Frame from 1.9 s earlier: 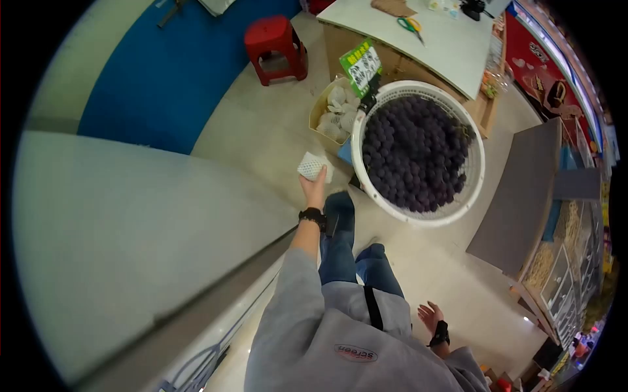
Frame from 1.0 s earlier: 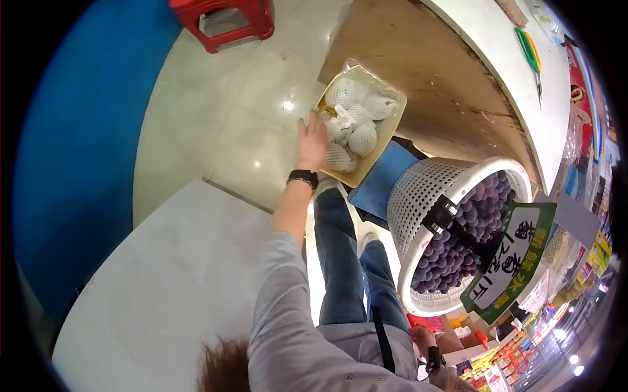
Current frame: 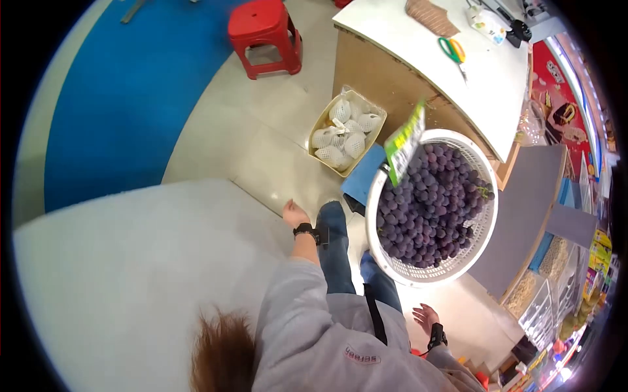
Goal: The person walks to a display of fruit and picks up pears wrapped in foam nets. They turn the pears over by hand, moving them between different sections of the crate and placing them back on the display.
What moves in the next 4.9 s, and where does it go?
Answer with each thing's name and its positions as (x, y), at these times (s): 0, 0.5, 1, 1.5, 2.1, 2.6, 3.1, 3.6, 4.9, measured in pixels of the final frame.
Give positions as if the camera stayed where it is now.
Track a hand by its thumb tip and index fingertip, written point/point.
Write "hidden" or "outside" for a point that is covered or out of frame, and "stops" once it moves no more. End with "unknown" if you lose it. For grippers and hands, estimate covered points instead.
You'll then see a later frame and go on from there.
left hand: (296, 200)/(291, 198) (337, 310)/(335, 311) outside outside outside outside outside outside outside
right hand: (424, 307)/(420, 304) (444, 296)/(442, 299) (317, 355)/(326, 351) outside outside outside outside outside outside

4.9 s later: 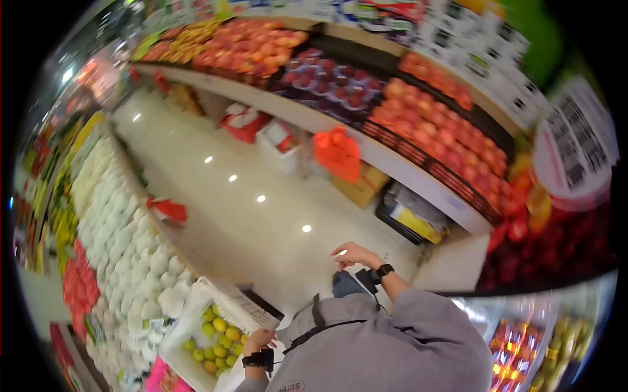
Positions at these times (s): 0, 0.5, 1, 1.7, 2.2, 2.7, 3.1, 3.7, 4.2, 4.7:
pear in white foam net: hidden hidden hidden (184, 313) (184, 314) (185, 313) (185, 310) (182, 293) stops
pear in white foam net: hidden hidden hidden (141, 246) (140, 275) (127, 263) (142, 273) stops
pear in white foam net: hidden hidden (152, 289) (152, 289) (152, 289) (152, 289) (152, 289) (148, 275) (153, 290) (153, 290)
pear in white foam net: hidden hidden hidden hidden hidden hidden hidden (145, 242) (126, 241) (134, 249)
pear in white foam net: hidden hidden hidden hidden hidden hidden hidden (136, 227) (143, 229) (159, 233)
left hand: (275, 332)/(275, 340) (219, 289)/(220, 294) (170, 285)/(166, 282) (163, 298)/(173, 319) (164, 299)/(173, 319) (165, 299)/(173, 319) (162, 296)/(173, 313) (126, 260)/(133, 278) (125, 232)/(127, 249) (133, 231)/(136, 243)
right hand: (337, 259)/(333, 257) (230, 205)/(230, 210) (158, 244)/(161, 245) (142, 250)/(134, 245) (141, 274)/(136, 272) (131, 260)/(121, 260) (126, 263)/(132, 260) (141, 244)/(143, 240) (131, 227)/(127, 226) (121, 239)/(114, 238)

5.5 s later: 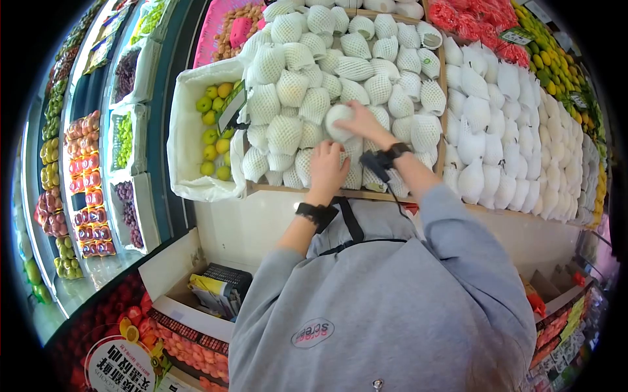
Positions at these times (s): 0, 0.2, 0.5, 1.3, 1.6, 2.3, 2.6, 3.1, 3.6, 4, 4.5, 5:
pear in white foam net: (341, 122) (377, 122) (368, 171) (360, 165) (364, 165) (333, 156) hidden hidden hidden hidden hidden hidden
pear in white foam net: (284, 134) (284, 134) (284, 134) (284, 134) (284, 134) (284, 134) (284, 134) (286, 129) (295, 134) (296, 159) (282, 150) (307, 132)
pear in white foam net: (314, 105) (314, 105) (314, 105) (314, 105) (314, 105) (317, 102) (318, 101) (329, 102) (354, 145) (407, 129) (439, 125) (428, 126)
left hand: (347, 161)/(341, 149) (351, 160)/(343, 143) (345, 174)/(337, 154) (332, 173)/(335, 158) (329, 175)/(333, 159) (310, 173)/(298, 162) (293, 163)/(283, 155) (295, 143)/(274, 121) (299, 147)/(279, 127) (312, 165)/(270, 167) (293, 147)/(253, 143) (386, 130)/(359, 110)
right hand: (335, 124)/(349, 102) (374, 121)/(387, 108) (364, 177)/(379, 154) (344, 176)/(345, 157) (351, 182)/(344, 169) (321, 157)/(329, 139) (304, 107)/(333, 92) (314, 116)/(336, 91) (332, 161)/(364, 148) (394, 141)/(420, 118) (440, 122)/(460, 117) (394, 135)/(412, 117)

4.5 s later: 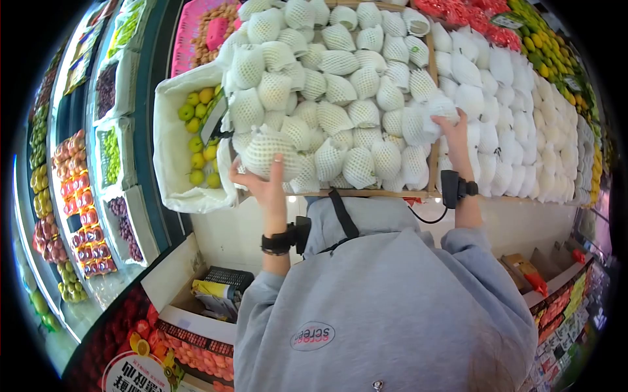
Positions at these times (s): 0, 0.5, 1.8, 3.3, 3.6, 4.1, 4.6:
pear in white foam net: (270, 157) (294, 134) stops
pear in white foam net: (334, 118) (334, 118) (332, 83) (359, 122) (373, 127) (333, 86) (334, 88)
left hand: (280, 158)/(238, 156) (376, 127)/(347, 107) (354, 148)/(341, 126) (361, 167)/(335, 145) (366, 173)/(359, 145) (306, 136)/(284, 122) (308, 139)/(286, 120)
right hand: (433, 115)/(453, 108) (385, 131)/(403, 110) (329, 97)/(344, 78) (378, 166)/(388, 89) (373, 144)/(374, 121) (327, 98)/(339, 78) (330, 99)/(335, 82)

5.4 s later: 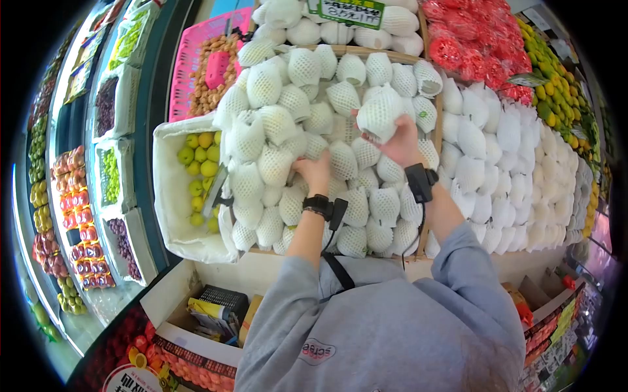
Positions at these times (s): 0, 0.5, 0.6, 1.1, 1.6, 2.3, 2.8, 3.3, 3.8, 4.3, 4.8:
pear in white foam net: (381, 113) (358, 119) (355, 127) (357, 116) (343, 123) (344, 127) (344, 127) (344, 127) (344, 127) (344, 127) (350, 125)
pear in white foam net: (343, 98) (343, 98) (343, 98) (343, 98) (343, 98) (340, 90) (390, 112) (394, 93) (339, 94) stops
left hand: (323, 150)/(296, 158) (318, 148)/(300, 155) (311, 147)/(303, 151) (285, 148)/(309, 141) (281, 148)/(302, 140) (320, 150)/(291, 154) (325, 158)/(306, 165) (326, 158)/(307, 167) (323, 169)/(307, 168) (351, 131)/(329, 118) (359, 137)/(347, 115)
right hand: (400, 120)/(368, 103) (366, 118)/(362, 110) (373, 127)/(350, 119) (353, 118)/(363, 116) (336, 140)/(351, 124) (336, 101)/(350, 81) (421, 100)/(377, 77) (411, 100)/(379, 78) (332, 104)/(352, 88) (372, 88)/(383, 86) (363, 106)/(380, 95)

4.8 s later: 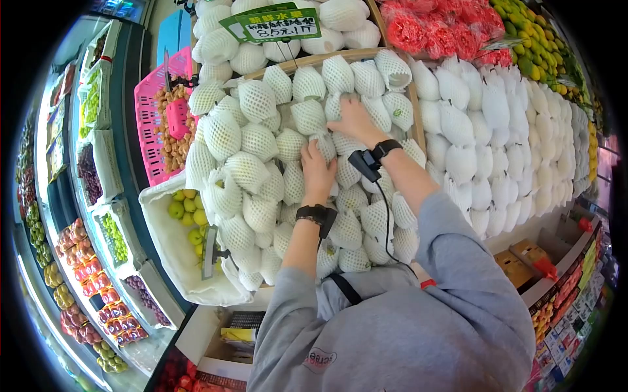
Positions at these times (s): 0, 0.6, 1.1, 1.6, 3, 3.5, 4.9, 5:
pear in white foam net: (247, 171) (247, 171) (247, 171) (247, 171) (243, 175) (276, 190) (363, 195) (361, 197)
left hand: (334, 158)/(315, 139) (336, 182)/(326, 167) (349, 191)/(339, 168) (343, 181)/(335, 165) (252, 248)/(220, 242) (254, 242)/(226, 234) (382, 210)/(354, 191) (373, 240)/(358, 221)
right hand: (330, 123)/(345, 104) (343, 177)/(357, 166) (346, 180)/(357, 167) (336, 146)/(340, 127) (207, 214)/(210, 169) (274, 219)/(296, 170) (259, 233)/(282, 194) (242, 221)/(267, 184)

